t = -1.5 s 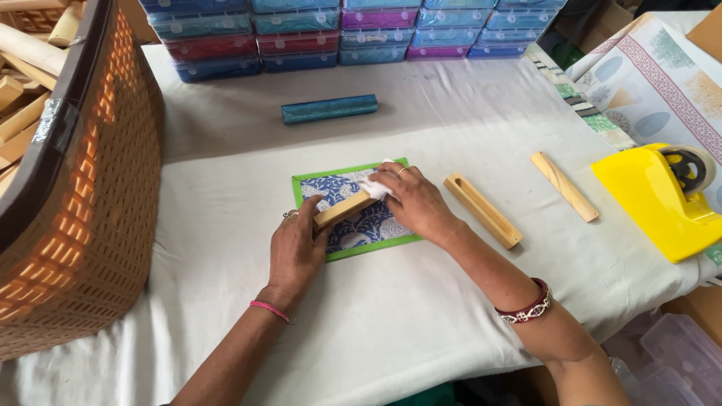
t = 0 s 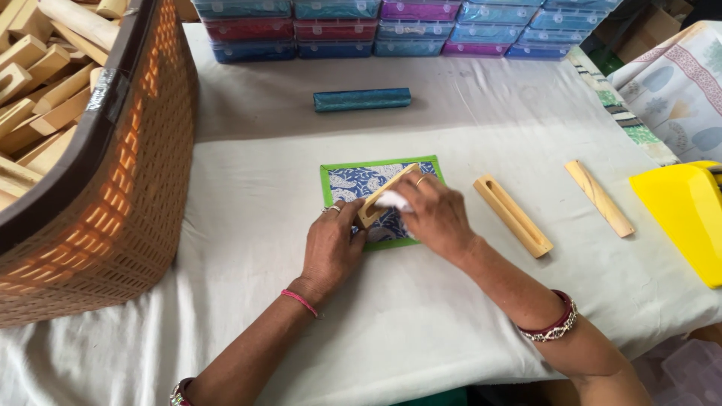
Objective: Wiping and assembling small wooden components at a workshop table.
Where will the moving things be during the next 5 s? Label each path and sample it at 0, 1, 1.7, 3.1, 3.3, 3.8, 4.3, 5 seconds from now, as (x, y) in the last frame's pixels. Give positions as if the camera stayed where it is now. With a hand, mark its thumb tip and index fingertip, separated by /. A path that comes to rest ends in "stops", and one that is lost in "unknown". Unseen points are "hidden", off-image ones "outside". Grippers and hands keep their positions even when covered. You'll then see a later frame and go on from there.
slotted wooden block: (387, 194) (382, 196) (375, 190) (371, 196) (366, 198) (365, 187) (337, 169) (381, 201)
slotted wooden block: (512, 215) (512, 215) (512, 215) (512, 215) (512, 215) (512, 215) (485, 192) (434, 147)
white wiping cloth: (394, 201) (405, 170) (415, 175) (398, 173) (390, 178) (378, 220) (361, 261) (361, 261)
left hand: (362, 234)/(359, 202) (369, 218)/(357, 201) (344, 198)/(347, 212) (365, 221)/(354, 195) (360, 221)/(348, 193) (351, 210)/(343, 188) (297, 171)/(299, 171) (335, 200)/(327, 166)
right hand: (400, 208)/(393, 189) (413, 188)/(409, 160) (422, 180)/(413, 155) (410, 191)/(400, 162) (399, 206)/(390, 175) (399, 224)/(379, 216) (440, 186)/(444, 166) (467, 150)/(483, 126)

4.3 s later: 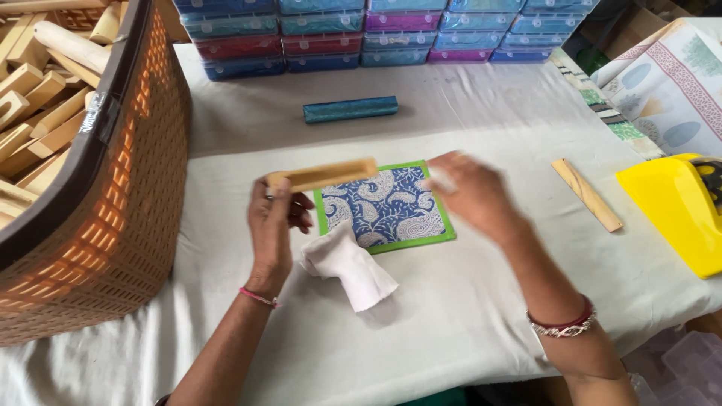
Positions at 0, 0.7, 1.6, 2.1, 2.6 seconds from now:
slotted wooden block: (323, 176) (370, 205) (365, 211) stops
slotted wooden block: (469, 192) (413, 150) (364, 196) stops
left hand: (283, 180)/(287, 179) (324, 206)/(314, 174) (306, 188)/(316, 183) (309, 189)/(321, 188) (304, 189)/(320, 188)
right hand: (425, 188)/(429, 168) (448, 151)/(462, 127) (401, 214)/(393, 190) (397, 221)/(387, 188) (393, 223)/(384, 189)

